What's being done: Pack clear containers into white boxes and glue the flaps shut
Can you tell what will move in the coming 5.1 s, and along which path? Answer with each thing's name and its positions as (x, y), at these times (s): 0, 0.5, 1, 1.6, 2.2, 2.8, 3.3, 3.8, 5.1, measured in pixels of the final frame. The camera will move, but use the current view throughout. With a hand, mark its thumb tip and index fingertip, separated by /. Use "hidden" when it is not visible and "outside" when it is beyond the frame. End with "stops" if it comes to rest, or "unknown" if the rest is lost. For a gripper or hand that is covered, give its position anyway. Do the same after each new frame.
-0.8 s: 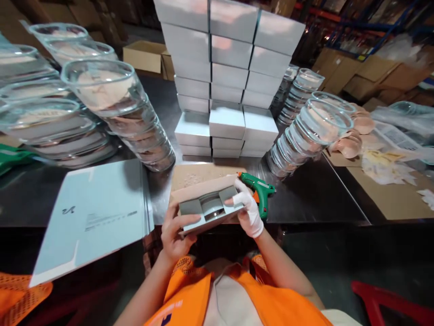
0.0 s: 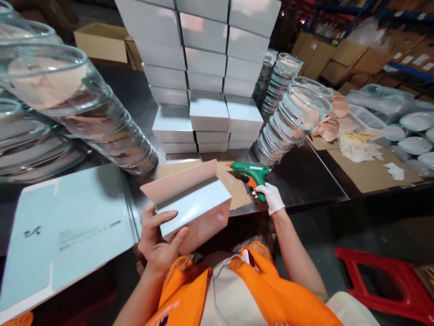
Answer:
green hot glue gun: (252, 173) (248, 185) (242, 200) (239, 172) (244, 178) stops
white cardboard box: (193, 208) (209, 221) (206, 220) (211, 225) (203, 231) (178, 181) (165, 109) stops
white cardboard box: (68, 235) (68, 235) (68, 235) (68, 235) (68, 235) (68, 235) (68, 235) (78, 221) (200, 220)
left hand: (186, 221)/(174, 213) (208, 215)/(202, 207) (202, 216)/(195, 210) (198, 217)/(192, 211) (189, 215)/(190, 214) (85, 195)/(105, 175) (49, 210)/(8, 212) (40, 226)/outside (179, 248)/(179, 236)

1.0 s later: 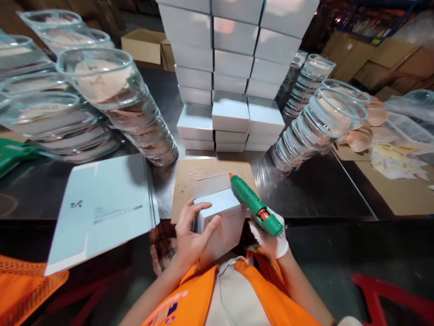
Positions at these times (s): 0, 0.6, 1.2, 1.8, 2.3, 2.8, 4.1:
green hot glue gun: (255, 205) (255, 176) (259, 183) stops
white cardboard box: (219, 220) (224, 226) (216, 231) (196, 179) (191, 110) stops
white cardboard box: (103, 206) (103, 206) (103, 206) (103, 206) (103, 206) (111, 204) (211, 219)
left hand: (214, 215)/(209, 208) (211, 216)/(205, 208) (203, 212)/(204, 212) (120, 181)/(135, 166) (91, 190)/(63, 188) (84, 203)/(43, 199) (190, 243)/(190, 231)
right hand: (248, 222)/(253, 223) (252, 185)/(253, 184) (236, 220)/(225, 208) (214, 205)/(205, 198) (197, 121)/(193, 104) (226, 197)/(214, 190) (238, 233)/(250, 194)

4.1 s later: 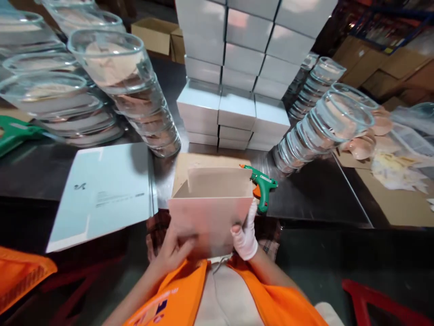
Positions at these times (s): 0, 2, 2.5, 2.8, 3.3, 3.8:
green hot glue gun: (261, 181) (238, 215) (264, 182) (257, 176) (262, 178) (262, 178)
white cardboard box: (210, 213) (220, 218) (215, 221) (217, 223) (216, 229) (202, 216)
left hand: (188, 235)/(189, 223) (219, 213)/(214, 203) (207, 211)/(201, 202) (207, 216)/(202, 205) (198, 215)/(191, 202) (172, 198)/(167, 196)
right hand: (236, 228)/(251, 192) (234, 226)/(238, 225) (258, 191)/(256, 198) (256, 184)/(257, 182) (247, 229)/(230, 203) (249, 220)/(245, 207)

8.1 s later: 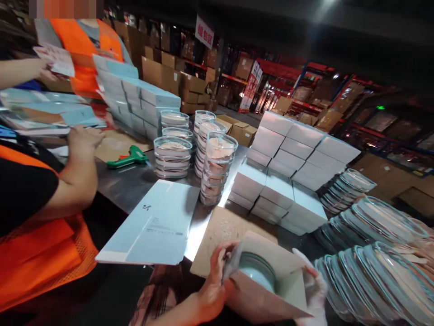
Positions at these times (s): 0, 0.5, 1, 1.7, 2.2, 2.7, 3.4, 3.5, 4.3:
green hot glue gun: hidden (308, 272) (308, 272) (293, 272) (323, 291) (308, 283) (292, 273) (291, 276) (295, 273)
white cardboard box: (268, 281) (269, 282) (249, 270) (237, 283) (249, 310) (250, 309) (242, 303) (240, 306) (246, 320)
left hand: (225, 279)/(228, 245) (234, 307)/(245, 279) (233, 280)/(229, 261) (222, 289)/(216, 271) (244, 292)/(240, 279) (251, 298)/(249, 285) (237, 283)/(231, 272) (235, 280)/(229, 269) (243, 284)/(235, 281)

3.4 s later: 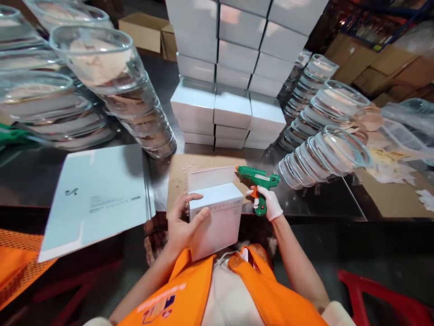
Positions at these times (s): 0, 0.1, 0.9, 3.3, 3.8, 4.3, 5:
green hot glue gun: (258, 179) (258, 181) (257, 179) (257, 179) (257, 179) (257, 179) (268, 175)
white cardboard box: (214, 217) (213, 220) (215, 228) (274, 103) stops
white cardboard box: hidden hidden hidden (197, 241) (209, 208) (229, 222) (212, 224)
left hand: (205, 208)/(199, 202) (202, 207)/(196, 201) (203, 209)/(202, 207) (193, 241)/(190, 214) (199, 233)/(193, 216) (216, 244)/(212, 223) (203, 211)/(199, 202)
right hand: (258, 186)/(254, 196) (262, 182)/(259, 194) (232, 218)/(226, 208) (223, 220)/(218, 224) (235, 230)/(251, 188) (249, 208)/(258, 193) (260, 194)/(265, 191)

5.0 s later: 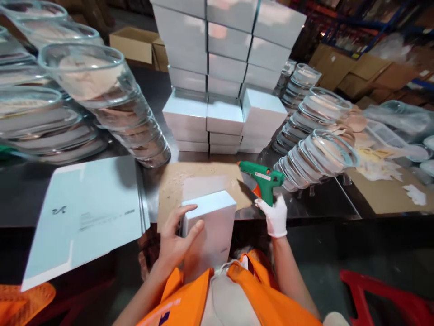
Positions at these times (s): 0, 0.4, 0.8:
green hot glue gun: (262, 177) (252, 192) (236, 212)
white cardboard box: (209, 231) (213, 224) (214, 223)
left hand: (199, 218)/(195, 209) (212, 216)/(208, 205) (212, 219)/(208, 209)

